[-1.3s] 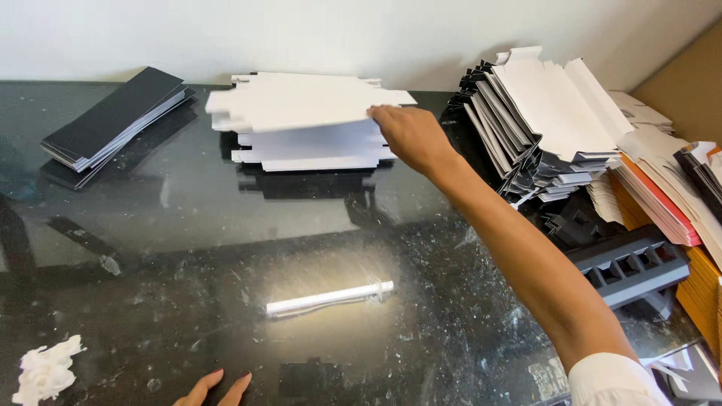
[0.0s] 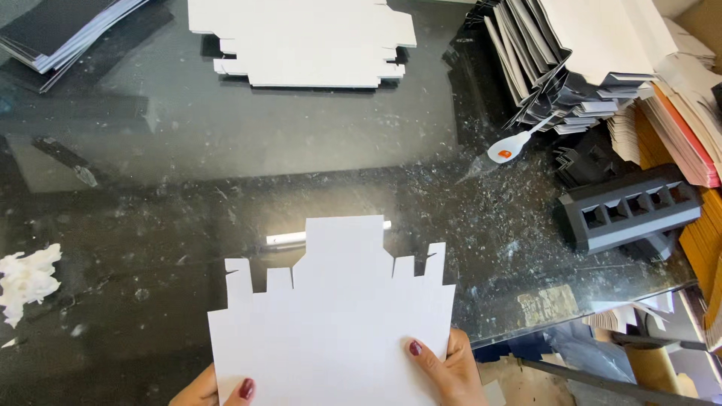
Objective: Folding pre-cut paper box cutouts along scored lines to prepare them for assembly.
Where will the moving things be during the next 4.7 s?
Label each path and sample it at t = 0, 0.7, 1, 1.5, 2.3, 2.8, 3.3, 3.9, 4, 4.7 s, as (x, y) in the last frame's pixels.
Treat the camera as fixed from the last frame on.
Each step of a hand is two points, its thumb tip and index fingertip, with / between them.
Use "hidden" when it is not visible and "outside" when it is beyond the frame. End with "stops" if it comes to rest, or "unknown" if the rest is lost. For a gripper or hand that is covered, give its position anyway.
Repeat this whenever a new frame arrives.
white and black die-cut paper box blank: (336, 355) (346, 332) (296, 335) (303, 307) (303, 304) (300, 304) (300, 305) (308, 298) (307, 295) (298, 288)
left hand: (257, 376)/(254, 354) (299, 347)/(298, 328) (302, 301)/(299, 290) (271, 273)/(277, 239) (334, 348)/(283, 271) (316, 328)/(286, 262) (262, 274)/(290, 241) (273, 230)/(274, 234) (272, 237)/(275, 241) (380, 311)/(349, 237)
right hand: (410, 341)/(399, 342) (419, 331)/(417, 320) (391, 277)/(384, 176) (362, 259)/(345, 224) (353, 338)/(351, 265) (362, 319)/(362, 261) (354, 255)/(358, 249) (353, 238)/(353, 229) (354, 238)/(354, 237) (362, 302)/(359, 244)

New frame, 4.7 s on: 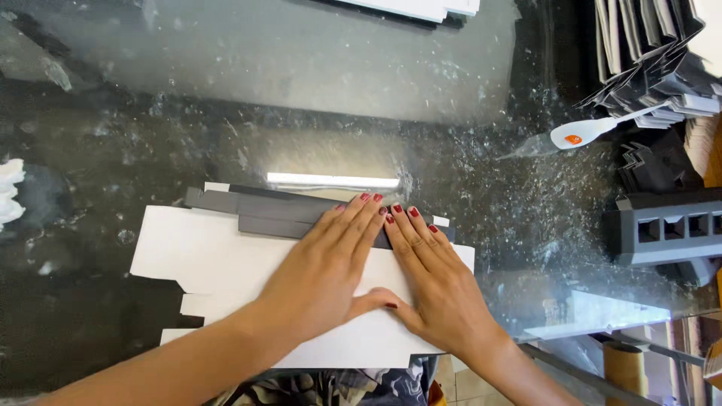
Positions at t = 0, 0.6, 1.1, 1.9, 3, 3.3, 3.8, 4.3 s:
left hand: (399, 303)/(378, 213) (264, 216)/(283, 207) (287, 192)/(292, 168) (396, 270)/(378, 187) (271, 193)/(285, 194) (285, 184)/(289, 187) (297, 177)/(280, 132) (300, 177)/(278, 135)
right hand: (380, 288)/(389, 223) (386, 218)/(386, 213) (383, 197)/(379, 181) (384, 269)/(383, 210) (346, 216)/(347, 202) (356, 201)/(345, 195) (351, 199)/(367, 200) (398, 211)/(401, 216)

